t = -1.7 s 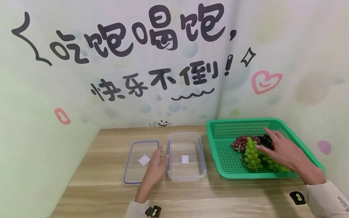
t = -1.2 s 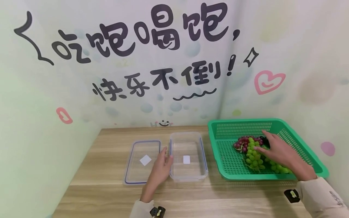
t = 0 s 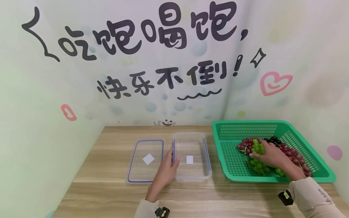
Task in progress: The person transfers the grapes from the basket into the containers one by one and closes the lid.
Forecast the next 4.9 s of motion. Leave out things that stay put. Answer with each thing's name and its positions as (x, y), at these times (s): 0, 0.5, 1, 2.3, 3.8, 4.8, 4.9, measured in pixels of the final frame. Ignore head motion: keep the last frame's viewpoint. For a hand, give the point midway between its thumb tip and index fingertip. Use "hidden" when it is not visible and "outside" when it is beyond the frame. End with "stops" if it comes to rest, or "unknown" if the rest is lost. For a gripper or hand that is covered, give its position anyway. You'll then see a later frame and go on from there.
bunch of green grapes: (258, 156) (257, 155) (256, 155) (262, 151) (253, 133) (231, 130) (229, 130)
right hand: (253, 148) (253, 149) (254, 147) (260, 143) (251, 125) (232, 122) (230, 122)

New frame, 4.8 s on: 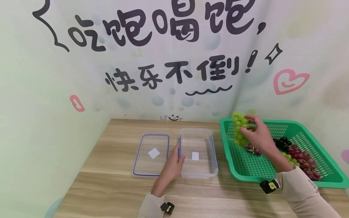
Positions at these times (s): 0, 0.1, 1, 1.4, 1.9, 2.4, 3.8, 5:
bunch of green grapes: (241, 129) (239, 129) (219, 129) (212, 130) (204, 134) (197, 139) (188, 148) (188, 148)
right hand: (242, 121) (240, 121) (220, 121) (213, 123) (204, 127) (198, 131) (188, 139) (187, 141)

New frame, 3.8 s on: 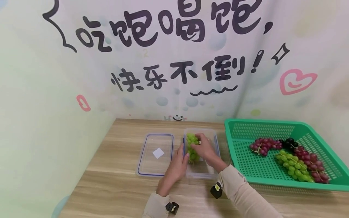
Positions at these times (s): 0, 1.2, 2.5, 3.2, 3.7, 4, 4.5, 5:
right hand: (193, 139) (192, 141) (199, 137) (209, 131) (219, 124) (227, 121) (241, 119) (253, 121)

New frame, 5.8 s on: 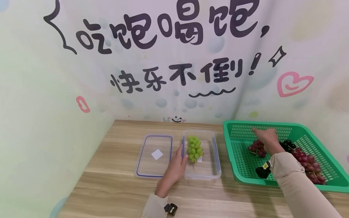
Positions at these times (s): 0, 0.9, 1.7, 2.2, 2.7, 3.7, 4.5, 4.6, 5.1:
small bunch of red grapes: (259, 148) (259, 148) (259, 148) (258, 147) (257, 147) (257, 149) (256, 146) (256, 145) (250, 140)
right hand: (264, 128) (260, 134) (257, 143) (262, 140) (255, 145) (250, 146) (251, 141) (251, 140) (247, 138)

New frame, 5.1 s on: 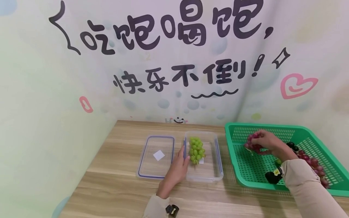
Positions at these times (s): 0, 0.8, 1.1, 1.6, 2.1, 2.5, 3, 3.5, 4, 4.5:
small bunch of red grapes: (254, 142) (249, 135) (242, 134) (230, 135) (221, 136) (215, 138) (210, 141) (207, 144) (206, 148) (206, 149)
right hand: (250, 139) (243, 132) (237, 132) (227, 133) (218, 134) (211, 137) (206, 140) (203, 142) (202, 146) (203, 147)

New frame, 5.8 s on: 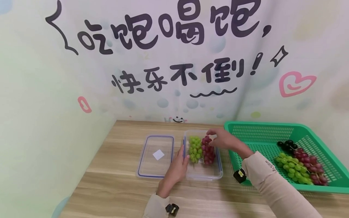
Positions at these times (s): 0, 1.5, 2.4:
right hand: (206, 139) (238, 127) (261, 131)

